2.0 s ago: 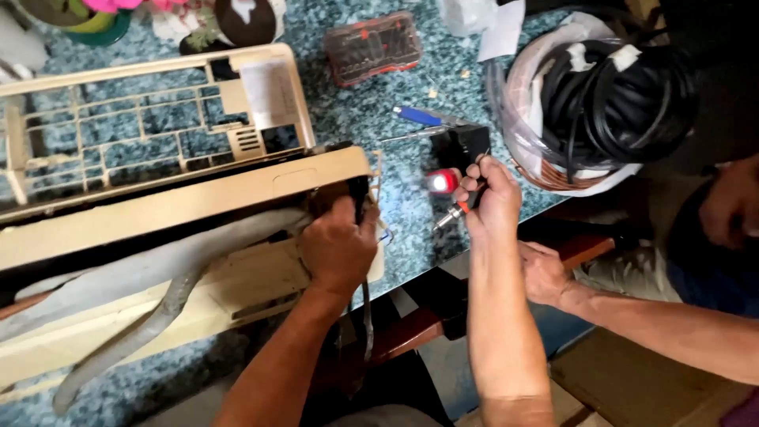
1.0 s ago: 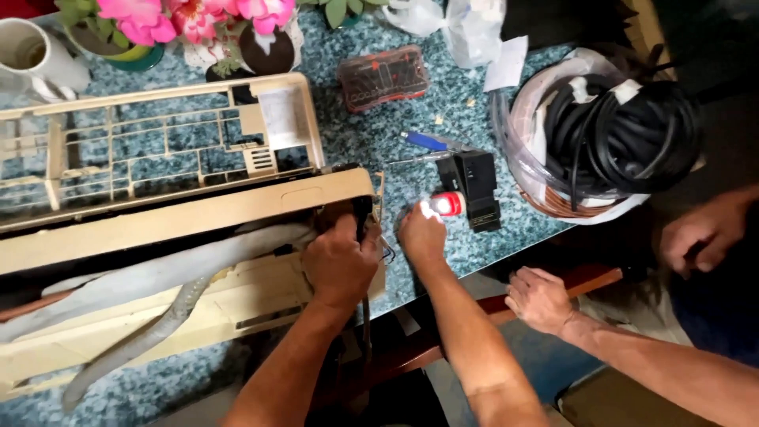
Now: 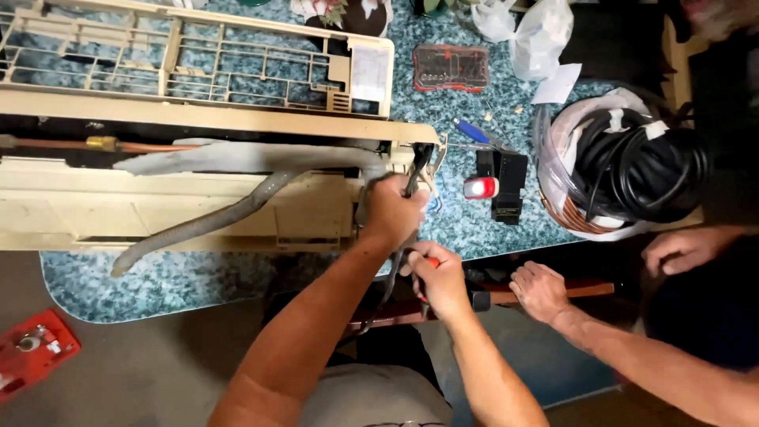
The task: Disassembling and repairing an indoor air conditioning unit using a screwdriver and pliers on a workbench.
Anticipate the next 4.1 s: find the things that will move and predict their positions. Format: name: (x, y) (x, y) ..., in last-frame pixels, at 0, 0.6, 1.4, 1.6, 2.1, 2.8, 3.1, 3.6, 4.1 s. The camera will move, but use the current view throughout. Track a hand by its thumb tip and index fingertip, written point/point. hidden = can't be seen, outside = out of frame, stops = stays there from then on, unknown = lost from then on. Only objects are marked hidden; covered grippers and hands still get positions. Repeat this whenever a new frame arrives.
orange and black screwdriver: (429, 268) (438, 215) (454, 209) (448, 211) (448, 211) (453, 190) (446, 192) (443, 193) (439, 190)
dark gray power cord: (397, 255) (385, 275) (369, 266) (379, 269) (390, 257) (391, 259) (388, 254) (387, 252) (390, 248)
left hand: (426, 193)/(420, 190) (413, 202)/(406, 187) (412, 169)/(410, 174) (415, 186)/(419, 170) (424, 197)/(423, 185) (412, 196)/(426, 174) (410, 194)/(423, 180) (410, 190)/(424, 177) (416, 193)/(426, 175)
right hand: (412, 256)/(408, 256) (423, 202)/(429, 205) (442, 183)/(445, 173) (441, 183)/(442, 177) (441, 183)/(441, 177) (434, 175)/(438, 163) (432, 174)/(435, 163) (431, 178)/(439, 166) (432, 167)/(451, 167)

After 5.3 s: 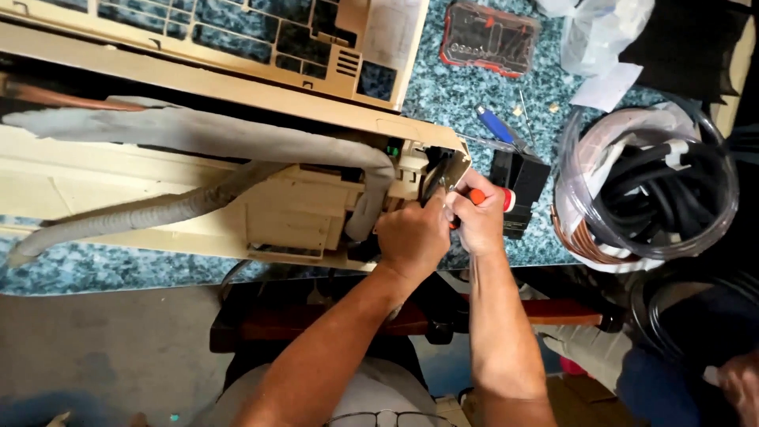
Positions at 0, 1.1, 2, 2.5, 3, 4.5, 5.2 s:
orange and black screwdriver: (468, 204) (478, 188) (497, 211) (507, 213) (506, 212) (501, 210) (496, 207)
dark gray power cord: (428, 190) hidden (418, 168) (416, 169) (417, 172) (417, 177) (420, 178)
left hand: (440, 214)/(444, 192) (435, 216)/(433, 212) (422, 204)/(420, 193) (422, 206)/(420, 191) (423, 207)/(424, 192) (424, 204)/(425, 206) (427, 206)/(432, 202)
right hand: (445, 202)/(449, 189) (440, 195)/(453, 160) (479, 222)/(464, 175) (491, 223)/(471, 176) (488, 222)/(473, 182) (482, 223)/(465, 178) (475, 220)/(461, 179)

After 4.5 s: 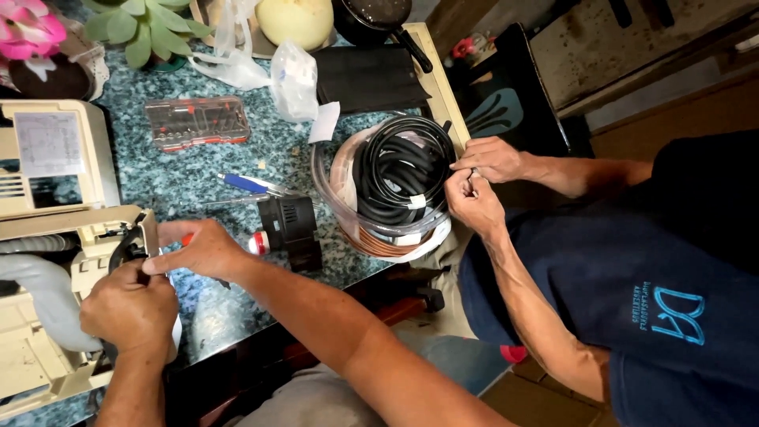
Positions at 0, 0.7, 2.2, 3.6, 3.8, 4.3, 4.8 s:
orange and black screwdriver: (196, 247) (193, 247) (185, 270) (192, 256) (186, 258) (194, 263) (187, 256)
dark gray power cord: (121, 251) (122, 252) (145, 246) (135, 249) (120, 257) (114, 292) (130, 286)
left hand: (145, 274)/(150, 275) (146, 273)/(152, 268) (166, 281)/(150, 262) (138, 279)/(132, 256) (115, 283)/(113, 256) (108, 301)/(63, 284) (110, 303)/(91, 291)
right hand: (149, 267)/(152, 234) (146, 266)/(152, 236) (146, 270)/(154, 250) (173, 257)/(165, 247) (165, 255)/(161, 246) (172, 251)/(168, 238) (172, 244)/(175, 231)

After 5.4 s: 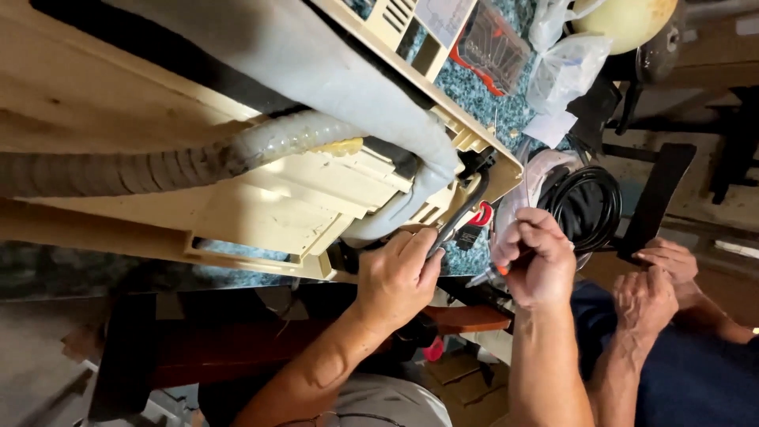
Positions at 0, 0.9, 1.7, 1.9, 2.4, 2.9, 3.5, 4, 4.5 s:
orange and black screwdriver: (512, 263) (495, 218) (490, 225) (498, 226) (477, 218) (470, 227) (550, 231) (505, 222) (500, 214)
dark gray power cord: (441, 237) (443, 256) stops
left hand: (438, 246)/(435, 233) (549, 148)/(532, 139) (513, 187)/(523, 159) (510, 183)/(525, 159) (508, 175)/(516, 174) (523, 171)/(525, 172) (528, 167)/(527, 164) (519, 159)/(521, 163) (518, 156)/(528, 155)
right hand: (521, 230)/(520, 214) (492, 192)/(486, 180) (480, 206)/(481, 221) (478, 211)/(486, 225) (438, 228)/(479, 227) (442, 231)/(446, 210) (584, 218)/(573, 200) (478, 212)/(482, 218) (477, 205)/(486, 221)

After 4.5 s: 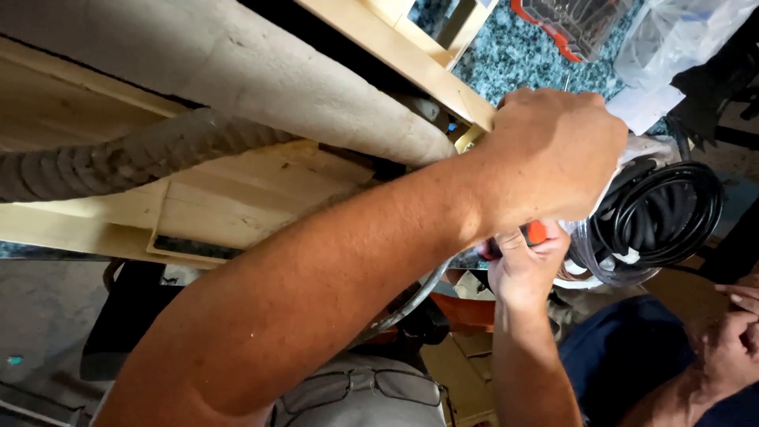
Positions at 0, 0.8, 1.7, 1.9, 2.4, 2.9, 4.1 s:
orange and black screwdriver: (530, 235) (537, 225) (534, 219) (533, 218) (509, 217) (492, 216) (463, 240)
left hand: (563, 169)/(580, 167) (554, 185)/(573, 179) (543, 229)/(537, 185) (506, 218)/(523, 192) (515, 201)/(549, 186) (494, 185)/(544, 173) (455, 184)/(502, 183)
right hand: (502, 221)/(513, 239) (491, 211)/(500, 204) (491, 217)/(513, 226) (491, 213)/(514, 227) (512, 208)/(527, 218) (464, 206)/(475, 210) (462, 235)/(471, 230)

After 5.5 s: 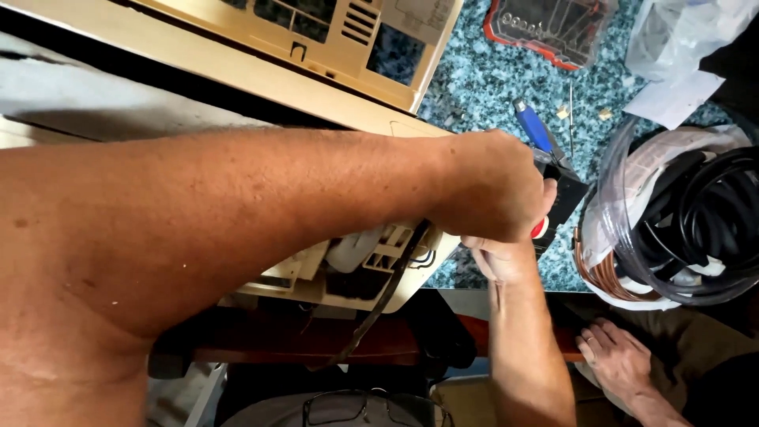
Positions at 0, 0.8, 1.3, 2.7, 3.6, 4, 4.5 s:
orange and black screwdriver: hidden (546, 277) (497, 316) (390, 262) (395, 236) (399, 261) (405, 268)
left hand: (495, 195)/(527, 188) (477, 206)/(483, 205) (463, 172)/(475, 169) (498, 227)/(479, 214) (493, 230)/(493, 209) (480, 223)/(464, 209) (472, 222)/(459, 205)
right hand: (476, 221)/(484, 201) (592, 262)/(566, 261) (509, 335)/(486, 286) (425, 255)/(405, 241) (437, 237)/(414, 219) (435, 244)/(415, 234) (436, 248)/(418, 240)

